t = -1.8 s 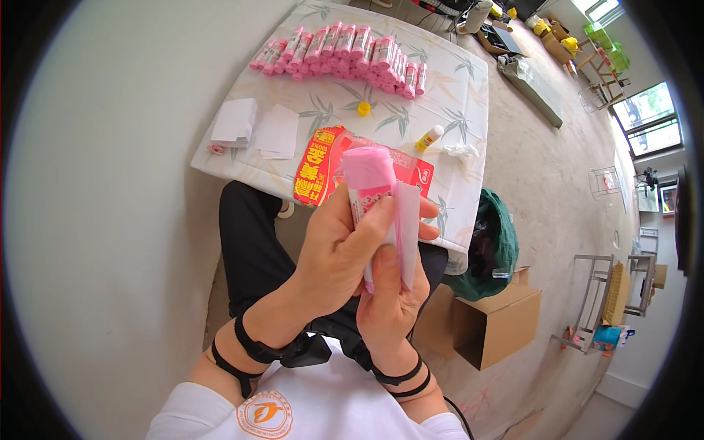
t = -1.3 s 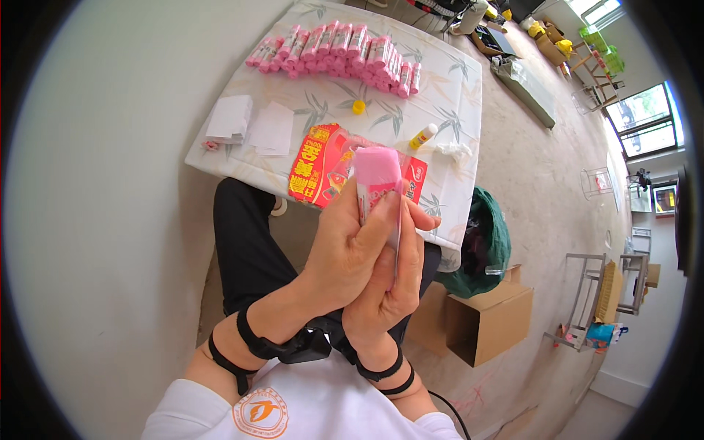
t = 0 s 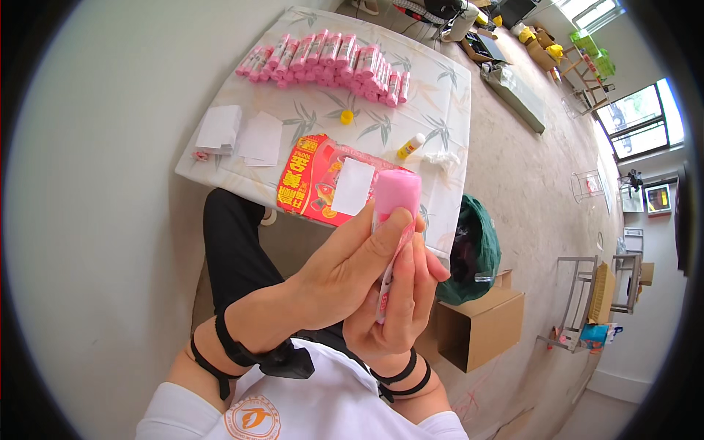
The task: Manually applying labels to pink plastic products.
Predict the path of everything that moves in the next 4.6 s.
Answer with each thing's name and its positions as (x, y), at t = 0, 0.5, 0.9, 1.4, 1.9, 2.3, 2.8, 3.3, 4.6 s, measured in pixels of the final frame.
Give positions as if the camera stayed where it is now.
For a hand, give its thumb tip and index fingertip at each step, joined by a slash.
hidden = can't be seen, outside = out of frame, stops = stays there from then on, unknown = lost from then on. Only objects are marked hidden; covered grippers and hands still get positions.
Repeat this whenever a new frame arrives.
pink bag roll with printed label: (394, 225) (401, 222) (414, 219) (422, 216) (418, 252) (397, 253) (393, 249) (399, 252) (398, 241)
left hand: (394, 209)/(423, 232) (422, 244)/(423, 230) (443, 259)/(432, 240) (434, 214)/(440, 229) (449, 292)/(450, 217) (395, 247)/(427, 210) (399, 251)/(423, 235) (405, 261)/(428, 246) (384, 226)/(420, 227)
right hand: (378, 283)/(408, 241) (369, 266)/(392, 236) (369, 268)/(403, 226) (376, 270)/(422, 236) (368, 300)/(421, 264) (393, 296)/(421, 254) (376, 294)/(414, 254) (372, 301)/(405, 268) (375, 276)/(400, 248)

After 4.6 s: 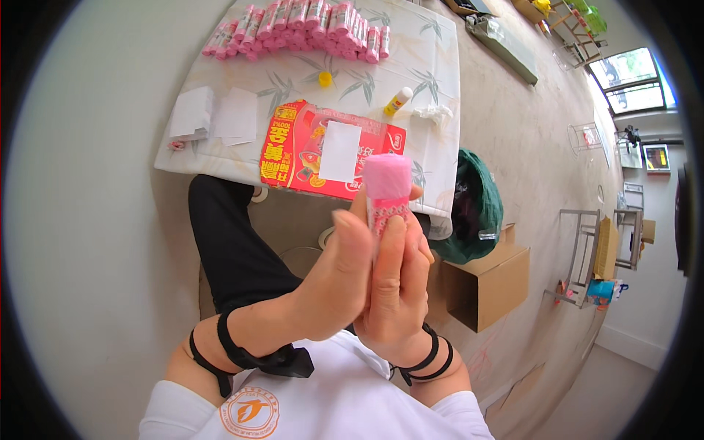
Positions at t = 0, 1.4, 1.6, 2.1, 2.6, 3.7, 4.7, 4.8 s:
pink bag roll with printed label: (388, 211) (403, 225) (406, 225) (407, 221) (408, 215) (402, 200) (356, 239) (350, 237)
left hand: (366, 200)/(414, 192) (442, 296)/(420, 231) (448, 301)/(423, 224) (426, 221)/(426, 221) (433, 167)/(434, 209) (422, 153)/(413, 209) (380, 229)/(383, 182) (365, 214)/(379, 181)
right hand: (368, 252)/(392, 219) (366, 278)/(384, 247) (368, 279)/(386, 249) (379, 268)/(396, 234) (371, 235)/(425, 199) (363, 236)/(372, 223) (351, 323)/(369, 265) (424, 347)/(417, 253)

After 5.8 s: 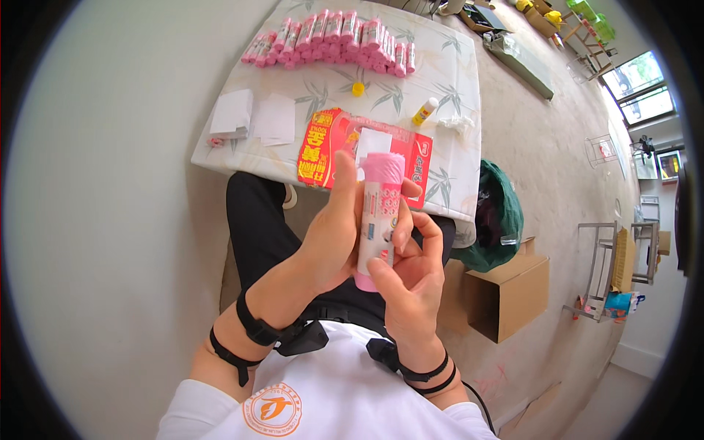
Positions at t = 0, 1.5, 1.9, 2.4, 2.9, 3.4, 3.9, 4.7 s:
pink bag roll with printed label: (378, 222) (363, 230) (355, 219) (330, 191) (335, 156) (410, 62) (398, 50) (403, 49)
left hand: (362, 155)/(415, 191) (367, 185)/(383, 217) (352, 182)/(374, 209) (306, 144)/(365, 180) (332, 134)/(350, 144) (323, 155)/(333, 156) (316, 169)/(323, 170) (309, 144)/(303, 130)
right hand: (370, 261)/(409, 213) (359, 259)/(388, 206) (353, 254)/(381, 204) (332, 236)/(368, 184) (345, 188)/(352, 175) (404, 73)/(411, 76) (396, 59)/(403, 58) (381, 210)/(381, 205)

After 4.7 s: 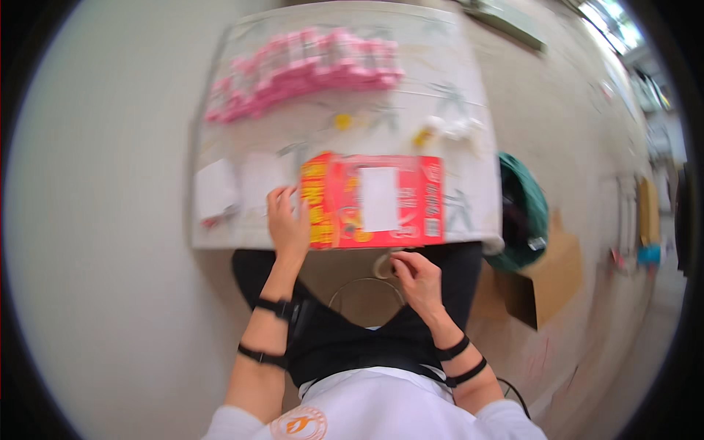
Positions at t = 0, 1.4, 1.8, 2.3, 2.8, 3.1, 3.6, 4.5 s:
green woven sack: (520, 211) (496, 201) (485, 213) (500, 217) (489, 219) (489, 218) (488, 221) (482, 219)
left hand: (306, 205)/(296, 190) (484, 183)/(479, 174) (483, 190)/(479, 184) (484, 247)/(479, 247) (484, 255)/(476, 254) (484, 269)/(476, 270) (484, 232)/(481, 228) (489, 227)/(482, 216)
right hand: (400, 259)/(399, 253) (514, 210)/(513, 201) (474, 249)/(469, 249) (532, 223)/(530, 219) (507, 241)/(508, 235) (495, 234)/(496, 228) (503, 232)/(506, 233) (503, 233)/(504, 234)

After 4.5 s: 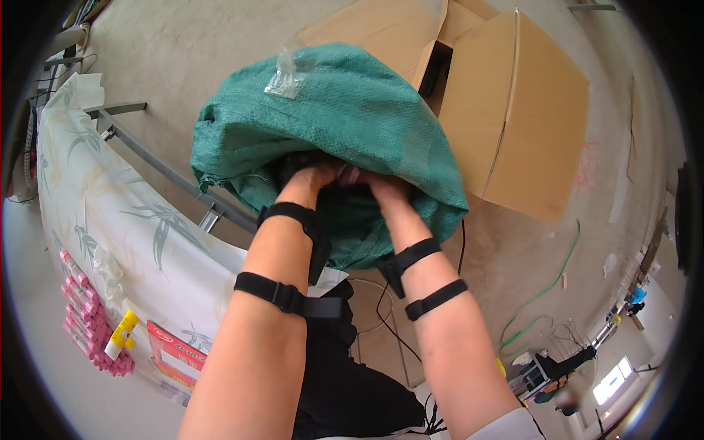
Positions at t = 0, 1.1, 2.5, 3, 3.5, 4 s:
green woven sack: (332, 148) (327, 154) (328, 165) stops
bunch of unlabeled pink bag rolls: (349, 175) (354, 196) (342, 196) (300, 400) (229, 432) (134, 362)
right hand: (372, 144)/(383, 132) (403, 162)/(396, 155) (387, 147)/(355, 141) (304, 395)/(272, 324) (218, 438)/(211, 404) (121, 358)/(125, 324)

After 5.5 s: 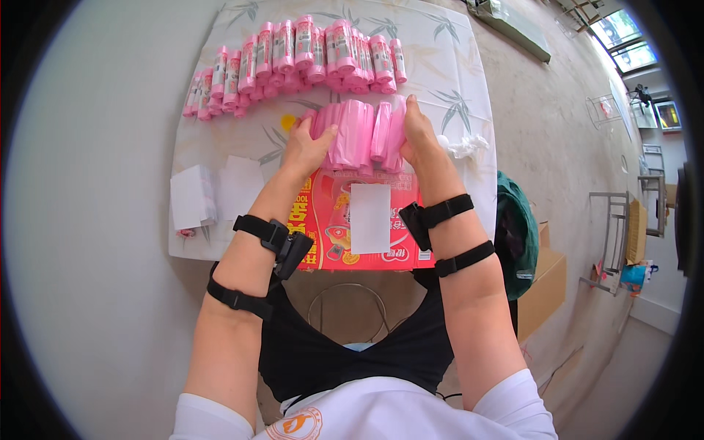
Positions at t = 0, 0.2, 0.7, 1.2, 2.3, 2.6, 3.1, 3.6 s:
pink bag roll with loose end: hidden hidden (401, 134) (473, 159) (406, 265) (372, 295) (348, 339) (358, 378)
left hand: (334, 126)/(309, 116) (330, 145)/(317, 124) (393, 201)/(391, 184) (403, 191)/(406, 178) (372, 237)/(379, 224) (364, 295)/(371, 279) (340, 349)/(346, 316) (343, 385)/(350, 359)
right hand: (408, 95)/(391, 108) (402, 100)/(409, 117) (392, 136)/(416, 125) (459, 159)/(494, 136) (399, 273)/(431, 223) (369, 305)/(402, 242) (426, 346)/(397, 325) (382, 391)/(391, 382)

